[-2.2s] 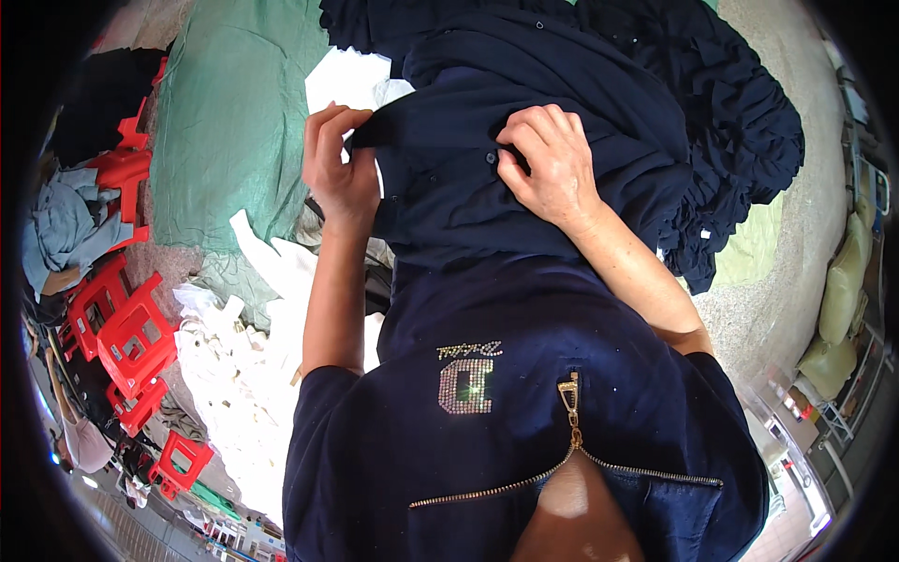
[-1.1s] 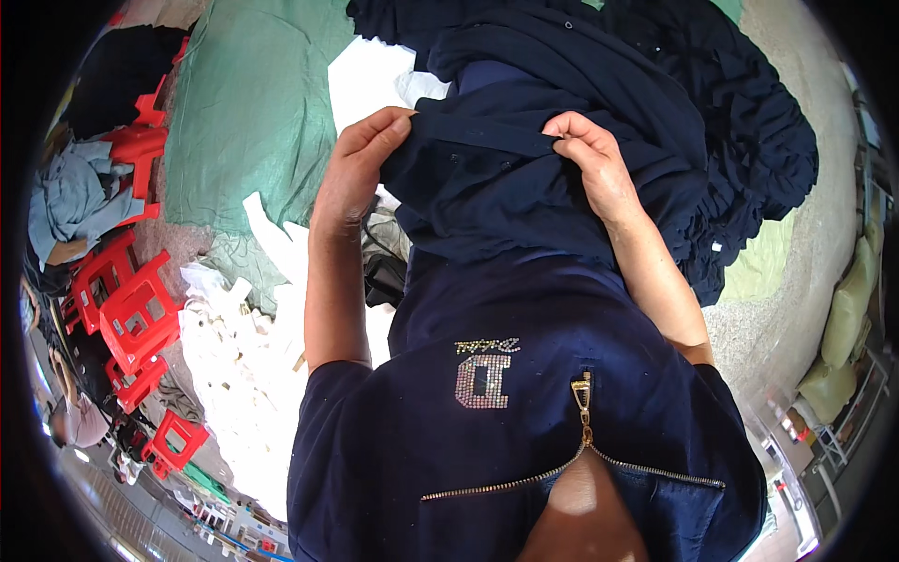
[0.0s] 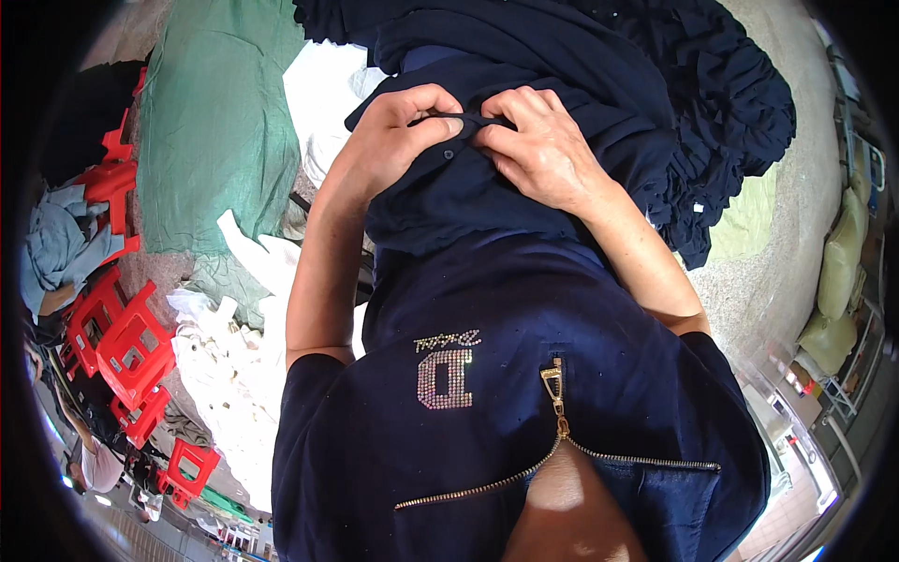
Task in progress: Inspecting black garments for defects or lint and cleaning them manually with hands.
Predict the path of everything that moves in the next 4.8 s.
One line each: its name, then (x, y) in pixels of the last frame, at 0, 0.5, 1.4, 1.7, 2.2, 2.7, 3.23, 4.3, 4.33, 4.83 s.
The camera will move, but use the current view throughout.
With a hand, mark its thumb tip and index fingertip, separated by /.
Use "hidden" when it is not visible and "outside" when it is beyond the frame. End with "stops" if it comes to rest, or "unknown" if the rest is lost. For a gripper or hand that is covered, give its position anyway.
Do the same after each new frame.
left hand: (455, 124)/(455, 123) (455, 112)/(453, 113) (459, 118)/(456, 119) (453, 119)/(451, 125) (465, 134)/(466, 139) (472, 149)/(467, 136) (473, 151)/(469, 132) (447, 129)/(438, 127) (443, 127)/(434, 124) (425, 132)/(421, 122)
right hand: (500, 151)/(484, 140) (496, 164)/(500, 165) (507, 165)/(500, 158) (505, 143)/(493, 132) (492, 164)/(490, 158) (494, 149)/(498, 144) (495, 144)/(492, 123) (530, 112)/(512, 95) (529, 112)/(508, 95) (490, 139)/(474, 130)

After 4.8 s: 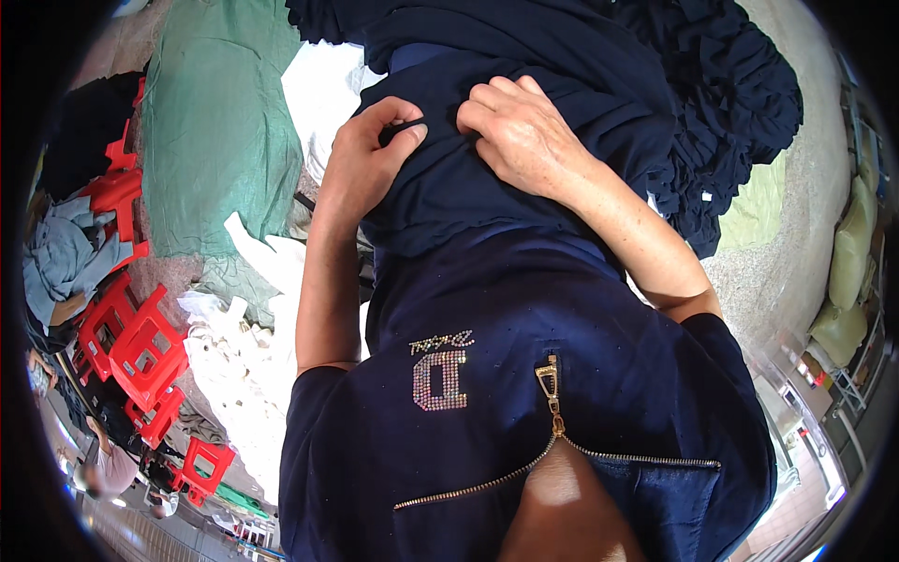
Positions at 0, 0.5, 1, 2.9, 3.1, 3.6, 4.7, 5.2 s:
left hand: (420, 129)/(416, 120) (433, 117)/(428, 117) (442, 124)/(440, 123) (440, 122)/(444, 116) (447, 127)/(448, 120) (447, 144)/(448, 129) (438, 124)/(445, 119) (439, 116)/(444, 110)
right hand: (486, 134)/(469, 125) (489, 150)/(484, 144) (475, 160)/(478, 152) (473, 136)/(475, 134) (471, 137)/(473, 134) (471, 143)/(468, 133) (473, 140)/(470, 131) (472, 133)/(467, 126)

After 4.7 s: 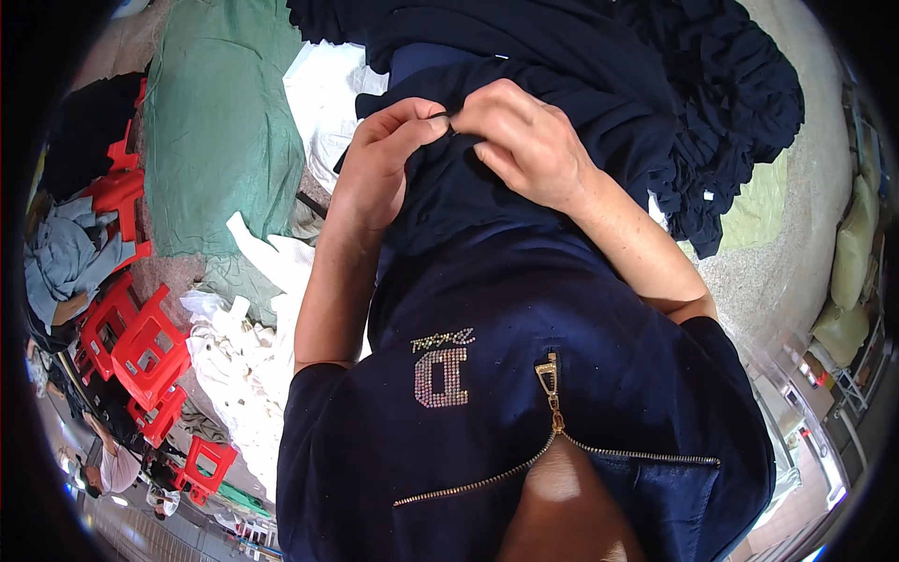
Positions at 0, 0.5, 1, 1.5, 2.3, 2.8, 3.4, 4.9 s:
left hand: (438, 125)/(445, 120) (439, 117)/(444, 111) (448, 141)/(442, 128) (457, 144)/(454, 126) (419, 123)/(412, 123) (422, 117)/(421, 117) (418, 110)/(416, 112) (445, 158)/(438, 138)
right hand: (473, 141)/(469, 132) (472, 134)/(466, 127) (470, 139)/(471, 137) (483, 138)/(483, 125) (514, 107)/(493, 98) (452, 130)/(449, 113) (468, 148)/(458, 137) (464, 151)/(461, 138)

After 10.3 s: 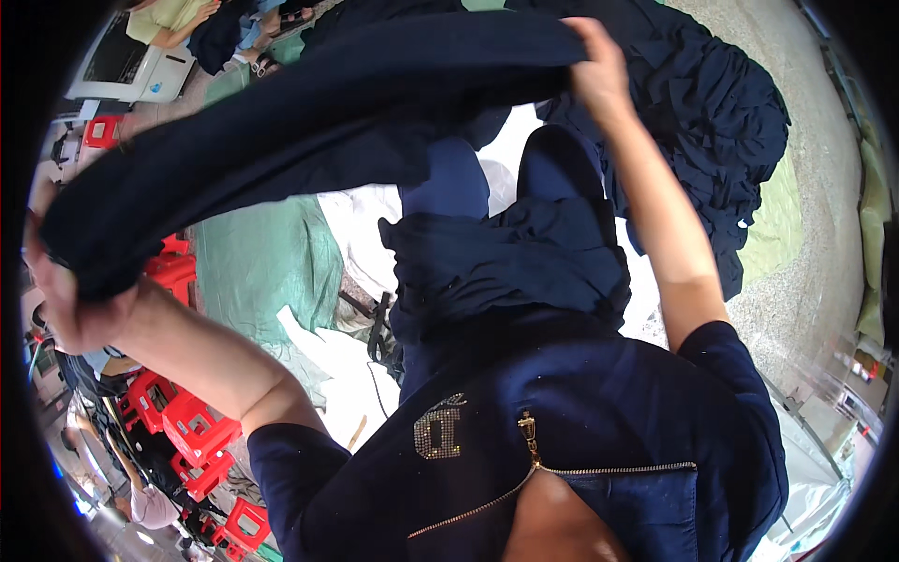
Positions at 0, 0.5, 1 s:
black buttoned shirt: (344, 112) (501, 228) (501, 233)
left hand: (97, 267)/(54, 214) (409, 351)/(444, 341) (459, 227)/(462, 217)
right hand: (572, 66)/(553, 28) (632, 223)/(626, 211) (473, 241)/(482, 220)

